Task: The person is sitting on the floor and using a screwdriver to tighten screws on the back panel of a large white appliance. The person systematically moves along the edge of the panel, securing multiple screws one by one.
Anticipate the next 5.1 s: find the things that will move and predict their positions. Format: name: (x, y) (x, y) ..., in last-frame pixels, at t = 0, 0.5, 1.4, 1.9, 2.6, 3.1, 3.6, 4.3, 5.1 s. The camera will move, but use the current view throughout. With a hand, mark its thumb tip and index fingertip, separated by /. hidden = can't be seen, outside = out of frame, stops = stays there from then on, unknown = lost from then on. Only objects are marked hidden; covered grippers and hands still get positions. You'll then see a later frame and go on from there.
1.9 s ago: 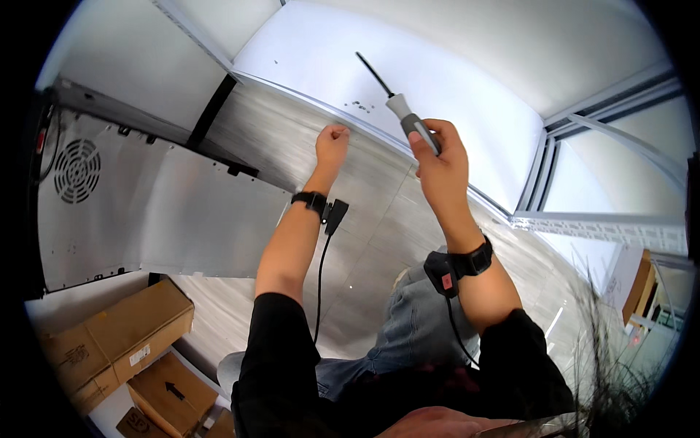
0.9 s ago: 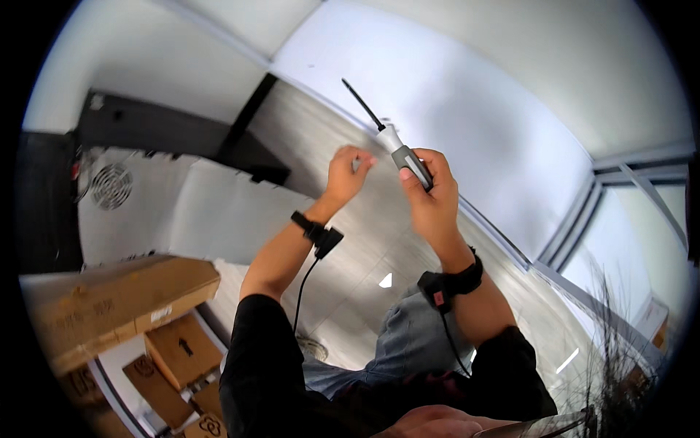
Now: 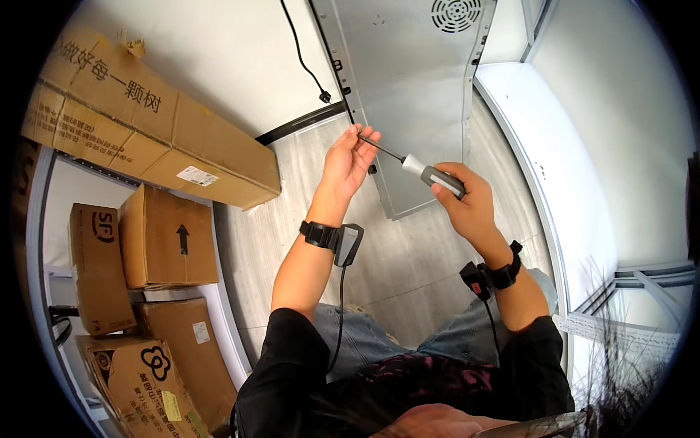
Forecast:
gray and white screwdriver: (413, 165) (408, 159) (391, 164) (376, 155) (373, 150) (373, 146) (374, 143) (372, 140) (368, 136)
small metal screw: (358, 135) (351, 121) (358, 125) (351, 109) (352, 107) (352, 107) (352, 106) stops
left hand: (352, 127)/(361, 129) (344, 117)/(353, 120) (354, 122)/(366, 124) (348, 112)/(362, 117) (349, 110)/(359, 114) (351, 112)/(359, 107) (352, 110)/(360, 105) (352, 110)/(361, 104) (351, 107)/(366, 107)
right hand: (438, 185)/(439, 171) (429, 181)/(432, 167) (403, 194)/(412, 173) (380, 189)/(392, 170) (376, 185)/(388, 165) (384, 182)/(390, 160) (381, 179)/(398, 160) (379, 178)/(398, 156) (372, 171)/(393, 151)

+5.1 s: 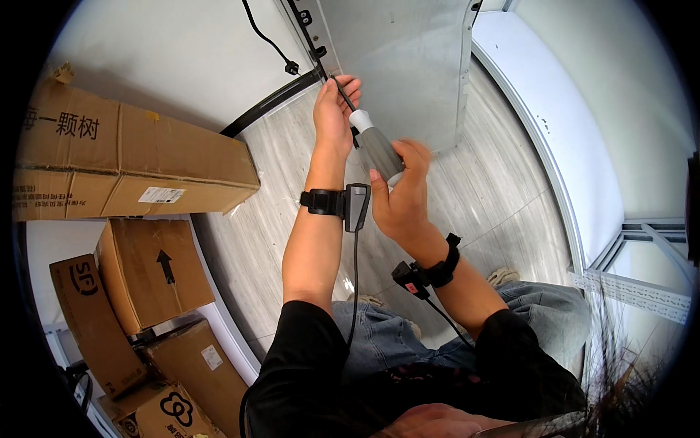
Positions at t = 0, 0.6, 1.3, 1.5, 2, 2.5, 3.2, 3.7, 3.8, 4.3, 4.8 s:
gray and white screwdriver: (362, 122) (362, 119) (362, 118) (364, 116) (365, 117) (365, 117) (372, 124) (473, 129) (511, 131) (582, 164) (585, 167)
left hand: (329, 82)/(348, 80) (326, 83)/(345, 82) (327, 82)/(344, 78) (327, 83)/(344, 77) (329, 81)/(346, 76) (328, 82)/(345, 74) (330, 85)/(347, 78) (419, 89)/(433, 89) (460, 91)/(473, 94) (533, 130)/(532, 128) (530, 127)/(528, 122)
right hand: (372, 166)/(398, 140) (377, 164)/(410, 134) (371, 166)/(406, 132) (377, 162)/(409, 129) (379, 163)/(412, 129) (378, 157)/(403, 133) (393, 159)/(410, 149) (489, 157)/(495, 150) (527, 156)/(530, 152) (586, 180)/(587, 181) (589, 183)/(591, 183)

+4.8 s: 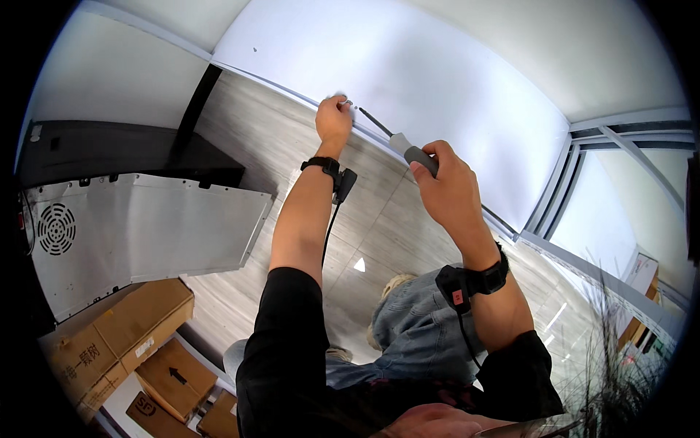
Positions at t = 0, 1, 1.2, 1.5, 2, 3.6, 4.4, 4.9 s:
gray and white screwdriver: (400, 143) (325, 144) (291, 161) (259, 183) (225, 206) (217, 193) (209, 195) (205, 198)
small metal screw: hidden (277, 114) (244, 138) (219, 163) (197, 184) (195, 162) (185, 171) (183, 173)
left hand: (348, 104)/(343, 99) (267, 117)/(271, 117) (236, 141)/(239, 138) (214, 166)/(215, 164) (193, 186)/(196, 183) (194, 165)/(197, 164) stops
right hand: (419, 165)/(431, 158) (350, 157)/(353, 143) (317, 172)/(317, 157) (283, 190)/(283, 175) (248, 213)/(244, 199) (234, 211)/(238, 196) (230, 213)/(229, 196) (229, 217)/(224, 204)

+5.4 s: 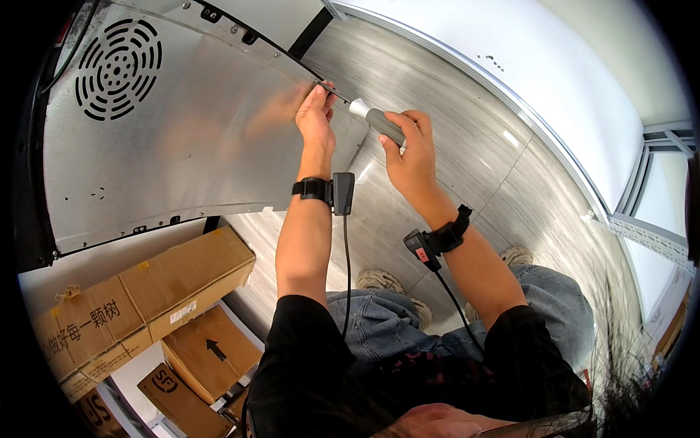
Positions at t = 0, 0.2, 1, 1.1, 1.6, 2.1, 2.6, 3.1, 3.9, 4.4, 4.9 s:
gray and white screwdriver: (360, 108) (360, 107) (360, 108) (358, 107) (360, 108) (358, 106) (359, 105) (354, 107) (359, 104) (387, 102) (502, 102)
left hand: (321, 88)/(327, 84) (321, 87)/(326, 84) (320, 87)/(326, 83) (319, 87)/(325, 84) (318, 87)/(325, 83) (319, 86)/(326, 83) (320, 86)/(326, 83) (319, 86)/(325, 83) (320, 86)/(326, 83) (345, 83)/(350, 80) (471, 65)/(470, 60)
right hand: (385, 136)/(391, 116) (386, 133)/(396, 112) (382, 132)/(405, 109) (380, 136)/(402, 111) (383, 131)/(402, 114) (383, 138)/(396, 115) (382, 134)/(404, 105) (379, 131)/(403, 103) (390, 120)/(400, 116) (424, 119)/(426, 108) (517, 130)/(515, 120)

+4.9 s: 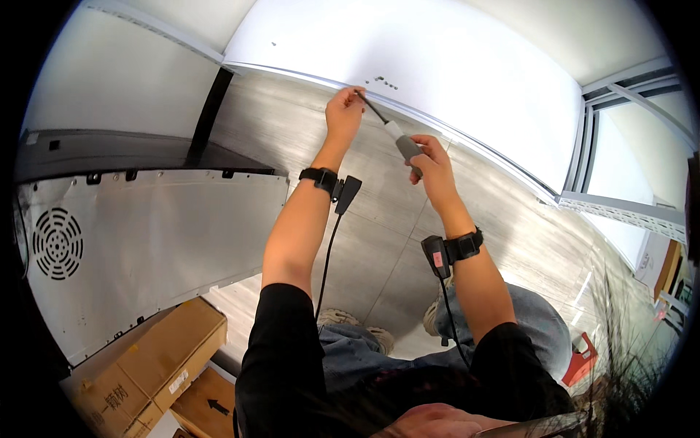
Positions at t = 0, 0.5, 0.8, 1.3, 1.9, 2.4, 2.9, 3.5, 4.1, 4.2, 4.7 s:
gray and white screwdriver: (395, 130) (435, 127) (414, 131) (326, 169) (259, 232) (247, 261) (246, 292) (236, 300) (230, 304) stops
small metal screw: hidden hidden hidden (269, 148) (219, 229) (219, 253) (215, 269) (205, 268) stops
left hand: (362, 95)/(361, 89) (369, 85)/(364, 81) (356, 88)/(359, 89) (263, 150)/(268, 148) (217, 231)/(219, 228) (215, 258)/(219, 252) (213, 273)/(216, 267) (204, 270)/(208, 261) stops
right hand: (416, 155)/(414, 143) (449, 152)/(447, 142) (429, 152)/(429, 144) (350, 180)/(349, 169) (285, 231)/(278, 222) (269, 260)/(261, 251) (271, 299)/(263, 286) (259, 313)/(253, 300) (253, 318)/(247, 306) stops

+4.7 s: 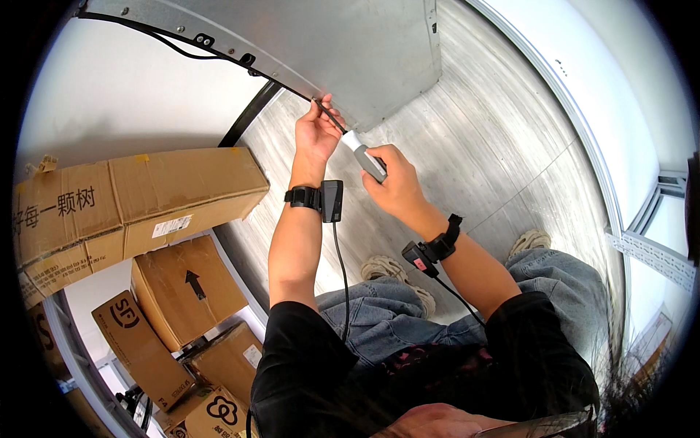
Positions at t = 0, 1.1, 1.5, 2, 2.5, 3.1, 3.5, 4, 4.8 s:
right hand: (366, 171)/(372, 152) (361, 172)/(370, 153) (369, 161)/(374, 152) (363, 160)/(371, 159) (368, 150)/(364, 164) (371, 147)/(362, 167) (369, 147)/(362, 166) (367, 150)/(359, 165) (369, 146)/(364, 162)

